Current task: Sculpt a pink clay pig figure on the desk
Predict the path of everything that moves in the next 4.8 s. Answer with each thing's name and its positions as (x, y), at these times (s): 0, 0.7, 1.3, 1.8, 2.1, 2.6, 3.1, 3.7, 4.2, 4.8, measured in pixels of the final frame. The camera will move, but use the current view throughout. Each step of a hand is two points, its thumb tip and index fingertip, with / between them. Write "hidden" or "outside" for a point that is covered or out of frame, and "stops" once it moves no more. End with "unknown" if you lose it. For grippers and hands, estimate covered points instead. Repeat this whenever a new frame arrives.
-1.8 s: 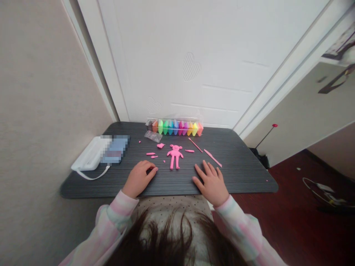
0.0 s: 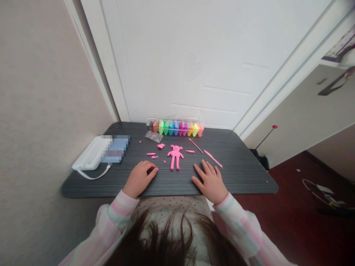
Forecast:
thin pink clay strip: hidden hidden (199, 167) (187, 157) (179, 145) (178, 149) (178, 151) stops
left hand: (158, 169)/(157, 172) (158, 169)/(157, 172) (158, 169)/(157, 172) (177, 155)/(178, 153) (178, 145)/(179, 146) (175, 150)/(178, 148) stops
right hand: (194, 178)/(194, 166) (191, 179)/(193, 167) (201, 170)/(201, 167) (190, 158)/(189, 158) (182, 147)/(180, 148) (181, 149)/(179, 148) (180, 151)/(179, 151) (180, 150)/(179, 150) (179, 151)/(179, 150) (179, 155)/(178, 154)

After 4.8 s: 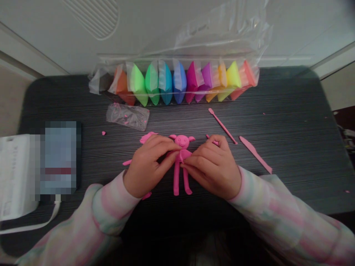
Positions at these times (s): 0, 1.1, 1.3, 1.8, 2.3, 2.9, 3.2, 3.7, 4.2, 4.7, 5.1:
thin pink clay strip: (181, 157) (186, 153) (186, 152) (185, 150) (185, 149) (184, 150) (184, 149) (186, 149) (187, 153) (208, 169) (228, 219)
left hand: (177, 153)/(182, 150) (178, 157)/(182, 154) (177, 156)/(181, 152) (173, 153)/(179, 150) (173, 152)/(176, 152) (173, 152)/(175, 155) (175, 153)/(176, 151) (176, 154)/(176, 152) (180, 159)/(180, 156) (172, 168)/(171, 159) (181, 168)/(173, 167)
right hand: (186, 166)/(185, 164) (191, 157)/(190, 154) (192, 157)/(191, 153) (195, 153)/(194, 151) (197, 151)/(195, 151) (196, 153)/(194, 153) (196, 152)/(195, 150) (196, 153)/(195, 151) (192, 161)/(191, 159) (217, 182)/(212, 173) (239, 242)/(227, 217)

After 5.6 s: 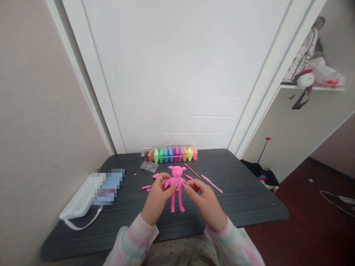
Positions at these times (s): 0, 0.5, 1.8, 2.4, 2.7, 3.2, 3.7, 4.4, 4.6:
pink clay pig figure: (176, 183) (178, 184) (178, 185) (177, 186) (178, 190) (179, 192) (176, 190) (178, 195) (178, 196)
left hand: (178, 183)/(172, 180) (180, 188)/(177, 177) (173, 186)/(176, 177) (175, 188)/(173, 177) (178, 189)/(175, 177) (176, 186)/(178, 182) (171, 185)/(173, 181) (184, 196)/(181, 190) (184, 197)/(181, 192)

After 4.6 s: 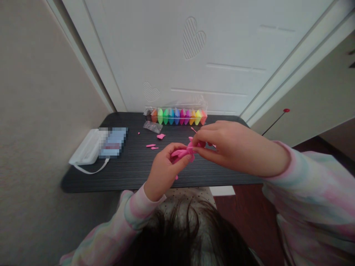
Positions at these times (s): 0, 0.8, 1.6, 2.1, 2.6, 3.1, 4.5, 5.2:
pink clay pig figure: (185, 154) (172, 151) (183, 151) (182, 150) (181, 147) stops
thin pink clay strip: (191, 149) (187, 152) (193, 154) stops
pink plastic sculpting knife: (219, 146) (219, 146) (219, 146) (218, 147) (219, 146) (201, 154) (198, 155) (221, 149)
left hand: (192, 156)/(188, 151) (170, 152)/(170, 147) (181, 150)/(177, 145) (179, 151)/(179, 147) (189, 158)/(191, 155) (188, 159)/(188, 156) (184, 155)/(186, 154) (193, 159)/(190, 160)
right hand: (195, 149)/(195, 149) (192, 153)/(192, 156) (197, 156)/(196, 159) (218, 149)/(218, 150) (218, 150)/(217, 149) (202, 158)/(203, 159) (199, 160)/(201, 163) (222, 153)/(219, 150)

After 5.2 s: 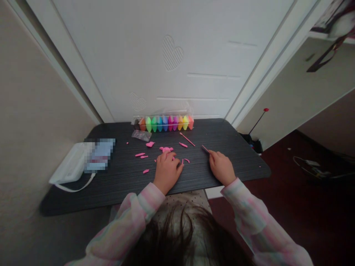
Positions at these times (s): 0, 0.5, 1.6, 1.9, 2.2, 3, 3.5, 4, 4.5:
pink clay pig figure: (167, 152) (167, 152) (167, 152) (167, 152) (167, 152) (167, 152) (167, 152) (167, 156) (174, 157)
thin pink clay strip: (183, 161) (184, 169) (183, 170) (183, 169) (183, 170) (183, 173) (181, 173) (184, 162) (179, 154)
left hand: (183, 164)/(180, 165) (182, 169)/(182, 170) (160, 163)/(162, 162) (160, 163)/(162, 162) (160, 163)/(162, 162) (158, 162)/(159, 160) (165, 157)/(161, 157) (168, 155)/(165, 152) (173, 156)/(172, 150)
right hand: (210, 155)/(208, 152) (207, 160)/(204, 155) (184, 188)/(181, 171) (183, 187)/(180, 170) (183, 185)/(180, 170) (189, 176)/(187, 163) (181, 174)/(181, 172) (184, 164)/(183, 167) (180, 157)/(179, 158)

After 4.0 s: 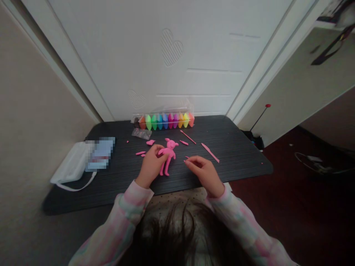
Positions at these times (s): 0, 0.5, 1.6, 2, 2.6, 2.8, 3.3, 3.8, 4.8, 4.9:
pink clay pig figure: (168, 154) (174, 156) (170, 158) (169, 159) (168, 160) (168, 159) (157, 160) (161, 158) stops
thin pink clay strip: (185, 160) (180, 153) (179, 153) (179, 153) (179, 154) (179, 154) (174, 161) (178, 162) stops
left hand: (169, 153)/(166, 150) (173, 154)/(173, 148) (178, 160)/(177, 152) (178, 161)/(177, 152) (178, 161)/(177, 152) (177, 161)/(177, 152) (172, 161)/(175, 154) (176, 171)/(172, 158) stops
right hand: (185, 162)/(184, 165) (181, 155)/(179, 156) (180, 157)/(180, 158) (179, 157)/(180, 158) (178, 157)/(181, 158) (178, 157)/(183, 159) (198, 172)/(196, 173) (183, 170)/(183, 164) (183, 171)/(181, 168) (183, 170)/(181, 168)

